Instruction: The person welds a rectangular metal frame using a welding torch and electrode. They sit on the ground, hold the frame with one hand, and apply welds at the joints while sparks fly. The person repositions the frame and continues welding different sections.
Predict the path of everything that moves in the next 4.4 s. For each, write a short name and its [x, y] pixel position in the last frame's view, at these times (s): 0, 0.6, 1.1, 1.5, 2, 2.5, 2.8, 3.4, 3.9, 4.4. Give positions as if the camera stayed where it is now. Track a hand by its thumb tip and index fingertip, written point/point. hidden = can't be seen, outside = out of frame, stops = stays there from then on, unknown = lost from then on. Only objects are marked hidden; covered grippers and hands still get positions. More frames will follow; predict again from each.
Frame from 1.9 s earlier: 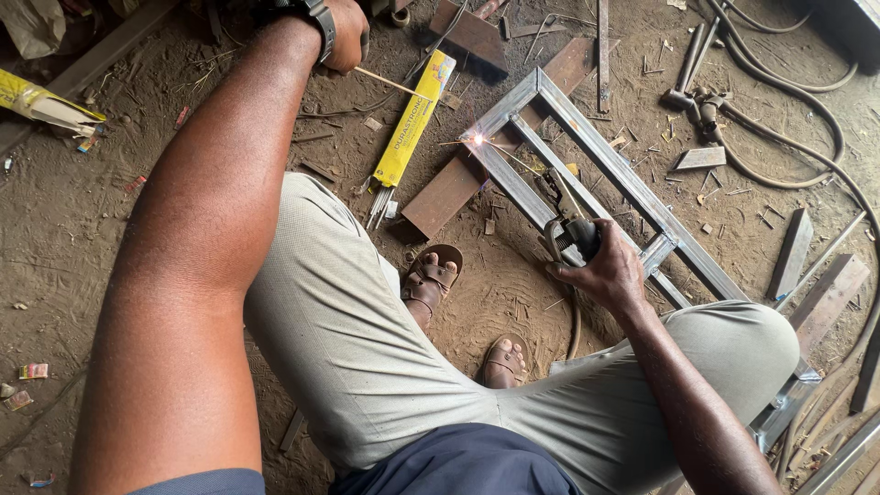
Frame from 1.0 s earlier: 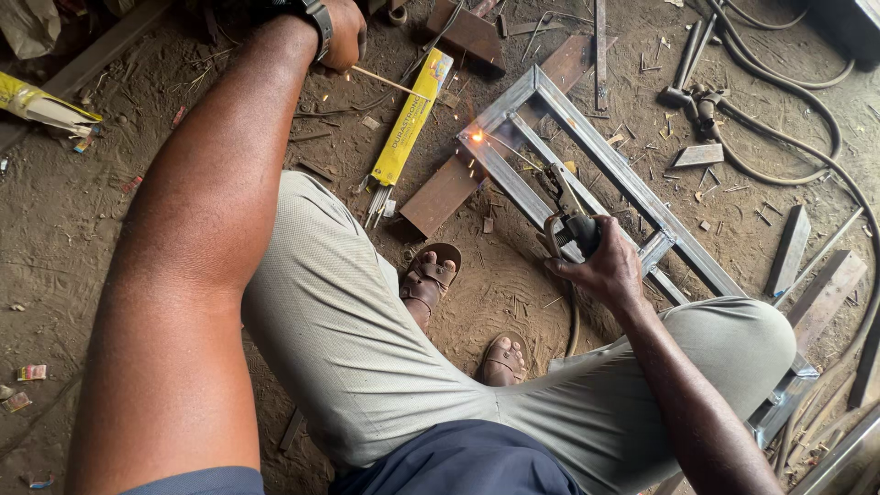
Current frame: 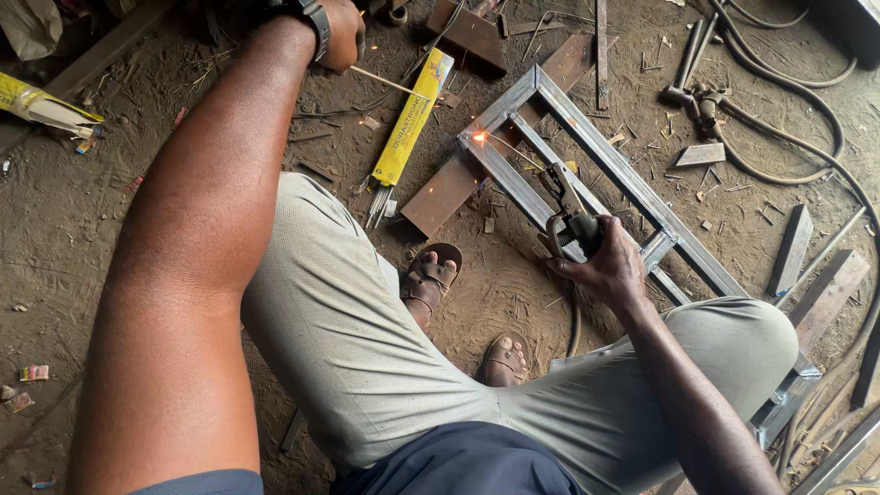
left hand: [328, 50]/[342, 47] [335, 67]/[347, 69] [331, 63]/[346, 63] [325, 57]/[340, 61] [328, 59]/[343, 58] [331, 60]/[346, 56] stops

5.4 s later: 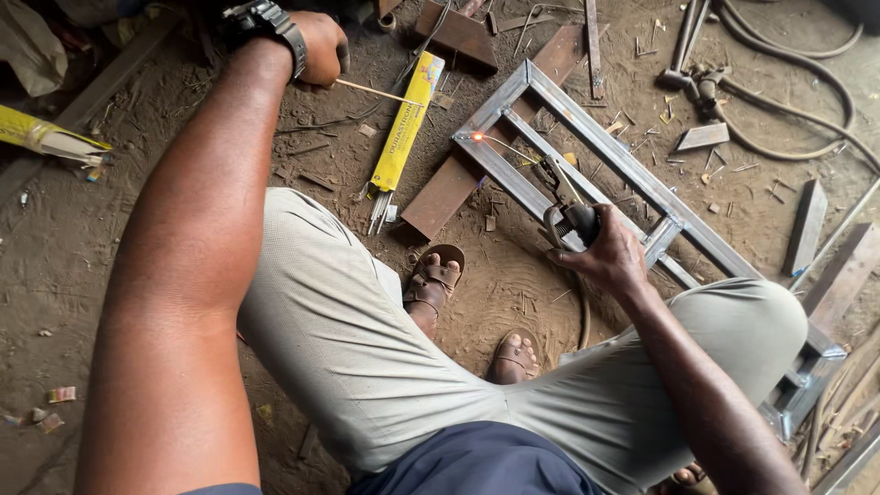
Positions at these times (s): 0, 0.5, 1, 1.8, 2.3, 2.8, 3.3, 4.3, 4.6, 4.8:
rectangular steel tube frame: [655, 243] [655, 243] [655, 243] [655, 243] [655, 243] [655, 243] [655, 243] [634, 233] stops
welding electrode holder with clamped electrode: [573, 217] [572, 220] [687, 147] outside outside outside outside outside stops
loose welding electrode rod: [378, 92] [376, 92] [398, 82] [459, 43] [480, 80] [553, 103] [574, 82] [551, 224] stops
left hand: [322, 73]/[337, 75] [320, 77]/[330, 80] [334, 65]/[355, 54] [375, 25]/[381, 20] [435, 56]/[442, 49] [524, 75]/[523, 70] [563, 82]/[555, 70] [513, 222]/[532, 203] [515, 211]/[528, 205] [514, 211]/[526, 205]
right hand: [554, 256]/[591, 213] [553, 259]/[590, 214] [631, 193]/[680, 177] [806, 176]/[839, 168] [778, 377]/[866, 372] outside outside [547, 491]/outside outside [539, 494]/outside

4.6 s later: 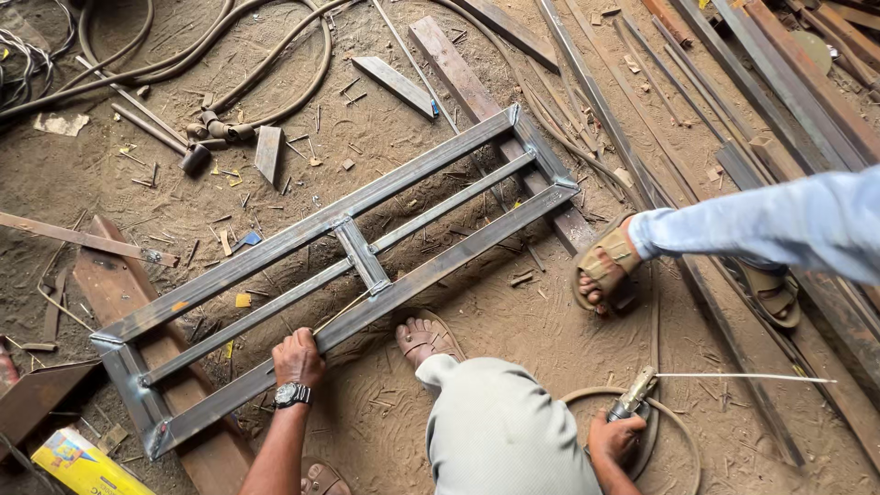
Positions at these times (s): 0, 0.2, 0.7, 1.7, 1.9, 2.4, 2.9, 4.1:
rectangular steel tube frame: [360, 257] [360, 257] [353, 248] [316, 184] [312, 176] [315, 171] [333, 221] [359, 248]
loose welding electrode rod: [341, 311] [339, 310] [324, 297] [194, 161] [219, 167] [228, 171] [213, 167] [273, 226]
left hand: [311, 343]/[308, 331] [310, 344]/[307, 332] [292, 342]/[290, 331] [203, 230]/[165, 215] [190, 198]/[149, 206] [131, 185]/[135, 194] [171, 233]/[139, 216] [243, 273]/[212, 254]
right hand: [599, 402]/[638, 412] [598, 403]/[639, 413] [595, 401]/[637, 410] [516, 303]/[519, 267] [444, 246]/[435, 206] [390, 145]/[380, 143] [438, 224]/[435, 229] [452, 270]/[433, 230]

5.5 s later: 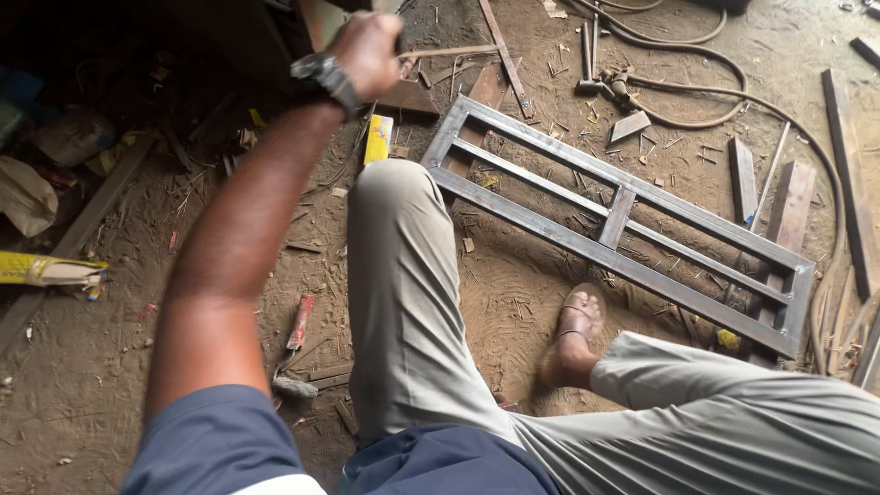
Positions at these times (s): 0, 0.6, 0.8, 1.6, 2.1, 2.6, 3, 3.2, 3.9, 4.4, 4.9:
welding electrode holder with clamped electrode: hidden [780, 145] [623, 125] [536, 107] [533, 108] [534, 109] [535, 109] [535, 105] [536, 98] stops
loose welding electrode rod: [448, 51] [460, 23] [404, 85] [401, 96] [404, 89] [403, 89] [405, 90] [403, 90] [423, 96] [476, 160] [527, 197]
left hand: [391, 56]/[391, 43] [405, 37]/[407, 21] [367, 85]/[362, 77] [352, 111]/[351, 105] [364, 107]/[358, 98] [366, 110]/[356, 99] [368, 108]/[359, 99] [367, 110]/[357, 99] [379, 122]/[371, 113] [444, 168]/[436, 161] [496, 204]/[499, 195]
right hand: [609, 313]/[602, 315] [799, 156]/[774, 153] [623, 163]/[633, 149] [535, 154]/[560, 133] [532, 155]/[558, 132] [528, 155]/[557, 134] [528, 155]/[557, 132] [528, 152]/[555, 130] [531, 149]/[556, 131] [530, 149]/[552, 135] [532, 149]/[550, 138]

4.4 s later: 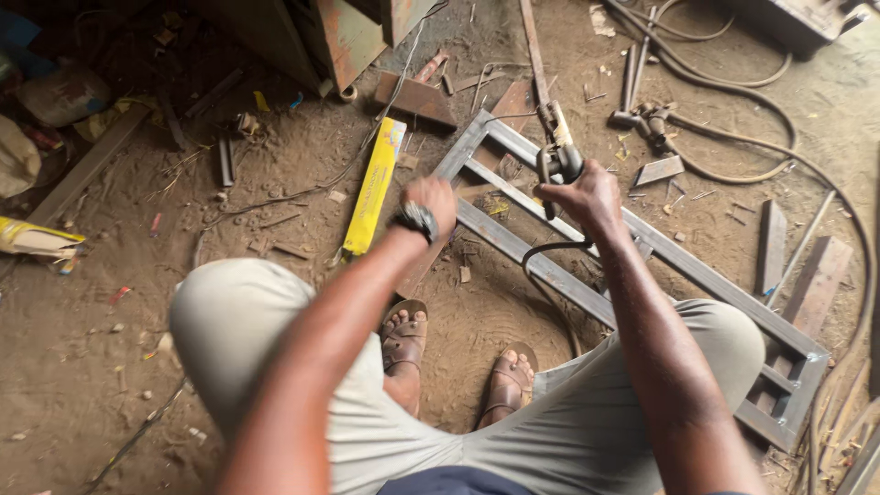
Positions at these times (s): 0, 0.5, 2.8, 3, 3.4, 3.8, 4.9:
rectangular steel tube frame: [631, 265] [629, 263] hidden [540, 207] [547, 214] [624, 263] [629, 270]
welding electrode holder with clamped electrode: [560, 155] [560, 158] [537, 152] [540, 153] [547, 150] [551, 161] [564, 170]
loose welding electrode rod: [484, 188] [533, 231] hidden hidden hidden hidden [528, 236]
left hand: [449, 192]/[441, 182] [499, 233]/[504, 223] unknown
right hand: [542, 191]/[569, 178] [544, 193]/[566, 181] [519, 186]/[545, 175] [521, 183]/[539, 175] [526, 178]/[536, 185] [528, 186]/[550, 173] [548, 200]/[575, 190]

